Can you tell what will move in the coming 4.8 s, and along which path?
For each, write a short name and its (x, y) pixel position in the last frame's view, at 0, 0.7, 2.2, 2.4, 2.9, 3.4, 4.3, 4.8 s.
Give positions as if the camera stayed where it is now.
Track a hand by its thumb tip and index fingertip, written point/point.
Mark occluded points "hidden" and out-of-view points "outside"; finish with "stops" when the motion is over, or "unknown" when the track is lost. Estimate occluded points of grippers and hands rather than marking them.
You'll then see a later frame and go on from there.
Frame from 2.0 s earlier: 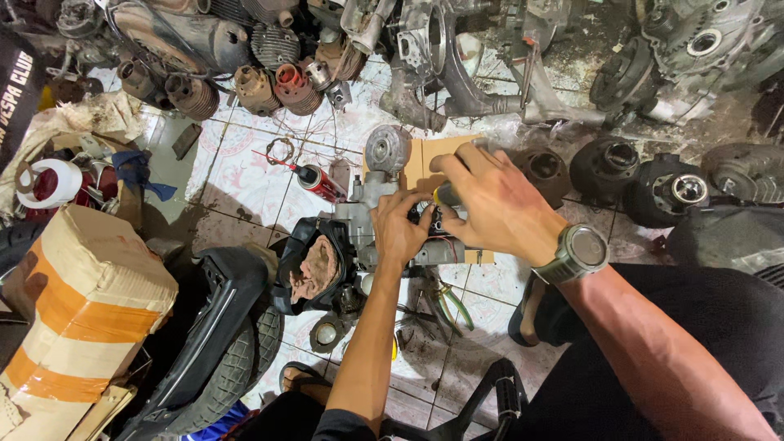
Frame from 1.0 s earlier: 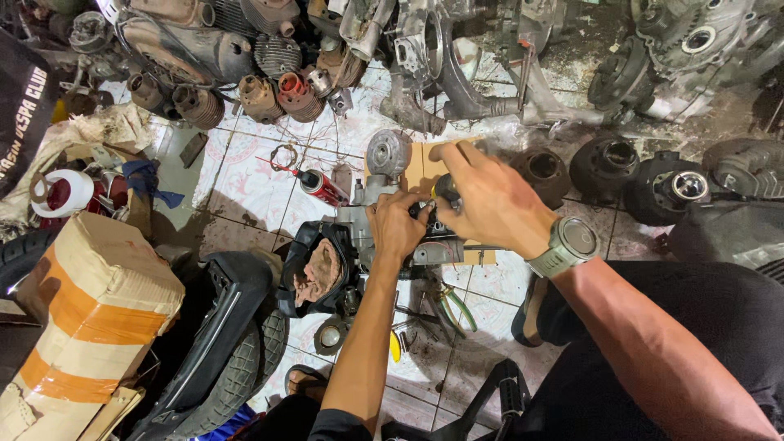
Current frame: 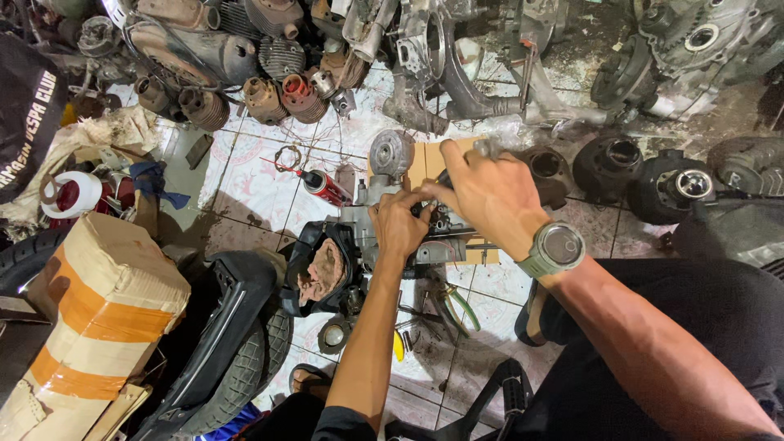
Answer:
right hand: (433, 187)/(447, 158) (436, 198)/(444, 157) (438, 196)/(436, 172) (430, 205)/(437, 176) (440, 202)/(434, 177) (453, 210)/(436, 179) (462, 206)/(443, 169) (464, 201)/(452, 170)

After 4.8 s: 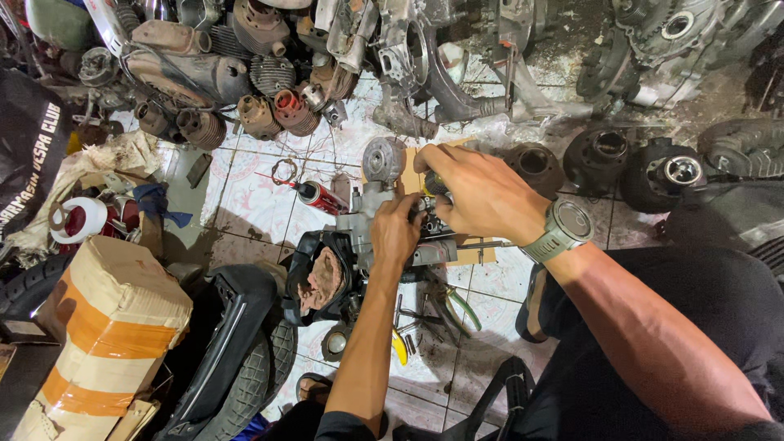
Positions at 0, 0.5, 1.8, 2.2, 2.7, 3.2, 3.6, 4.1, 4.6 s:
yellow and black screwdriver: (435, 183) (436, 177) (490, 167) (529, 162) (533, 171) (525, 169) (495, 168) (485, 171) (478, 198)
small metal engine part: hidden hidden (469, 255) (484, 283) (479, 274) (474, 265) (470, 258) stops
left hand: (423, 216)/(419, 199) (420, 209)/(412, 195) (468, 263)/(459, 240) (489, 287)/(484, 279) (443, 259)/(453, 253) (477, 266)/(468, 259) (478, 292)/(481, 289) (412, 227)/(408, 211) (406, 200)/(415, 190)
right hand: (444, 201)/(430, 172) (445, 196)/(432, 164) (493, 188)/(492, 147) (529, 175)/(533, 141) (526, 190)/(536, 149) (527, 190)/(526, 149) (491, 184)/(498, 158) (478, 175)/(491, 149) (482, 206)/(477, 182)

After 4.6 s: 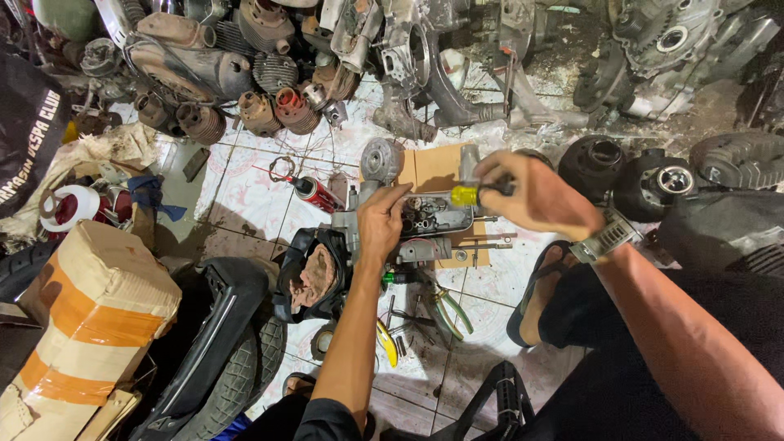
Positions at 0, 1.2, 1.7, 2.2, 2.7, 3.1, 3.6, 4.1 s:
yellow and black screwdriver: (475, 194) (446, 210) (445, 211) (444, 210) (458, 218) (459, 217) (458, 215) (461, 198)
left hand: (403, 197)/(413, 187) (408, 219)/(408, 196) (413, 219)/(411, 197) (412, 218)/(412, 196) (413, 216)/(413, 197) (413, 212)/(414, 197) (414, 209)/(416, 197) (389, 216)/(393, 208)
right hand: (479, 201)/(475, 179) (464, 230)/(441, 213) (463, 228)/(441, 213) (460, 229)/(439, 214) (463, 232)/(440, 218) (464, 229)/(444, 218) (463, 234)/(443, 216) (479, 219)/(461, 203)

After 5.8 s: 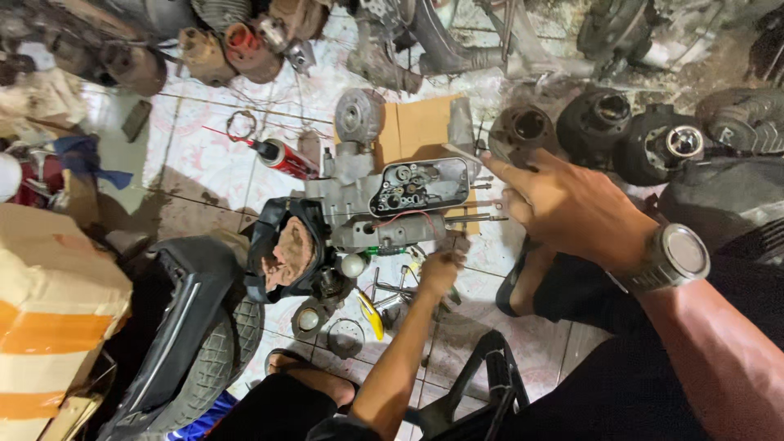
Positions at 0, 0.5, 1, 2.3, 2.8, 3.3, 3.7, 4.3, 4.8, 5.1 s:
yellow and black screwdriver: (478, 158) (486, 151) (461, 165) (417, 167) (406, 172) (397, 175) (396, 176) (385, 191) (388, 185) (386, 180)
left hand: (456, 258)/(464, 257) (376, 235)/(385, 224) (393, 215)/(369, 197) (400, 220)/(394, 185) stops
right hand: (514, 200)/(487, 157) (482, 168)/(492, 152) (454, 181)/(451, 148) (401, 175)/(415, 148) (389, 183)/(407, 157) (381, 186)/(399, 160) (381, 184)/(401, 162) (379, 205)/(366, 177) (382, 196)/(369, 162) (389, 192)/(366, 146)

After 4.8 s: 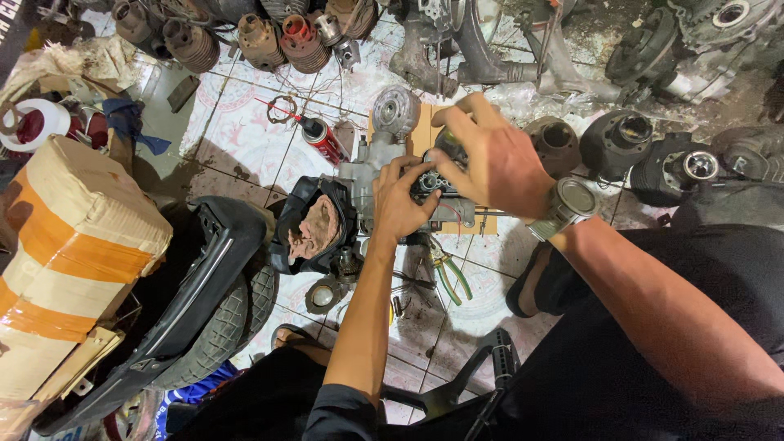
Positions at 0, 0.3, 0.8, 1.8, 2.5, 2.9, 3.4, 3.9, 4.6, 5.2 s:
right hand: (440, 155)/(435, 122) (448, 152)/(436, 105) (449, 143)/(438, 99) (453, 143)/(440, 106) (448, 146)/(435, 115) (445, 151)/(434, 118) (449, 151)/(437, 111) (443, 153)/(435, 120) (455, 148)/(440, 109) (458, 148)/(442, 108)

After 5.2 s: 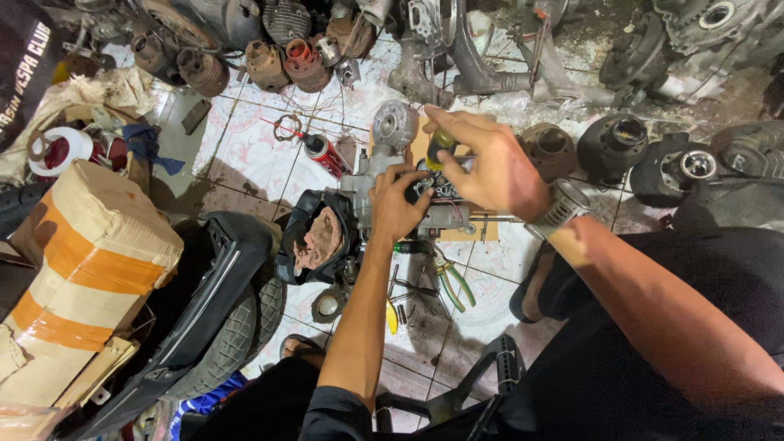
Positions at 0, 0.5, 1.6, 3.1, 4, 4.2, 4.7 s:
yellow and black screwdriver: (440, 147) (442, 156) (472, 129) (483, 124) stops
left hand: (431, 194)/(427, 177) (423, 189)/(426, 179) (426, 184)/(424, 180) (427, 183)/(421, 171) (430, 180)/(419, 169) (425, 187)/(423, 168) (427, 185)/(421, 159)
right hand: (439, 156)/(421, 120) (445, 158)/(430, 125) (474, 140)/(458, 88) (488, 135)/(471, 75) (491, 133)/(478, 74) stops

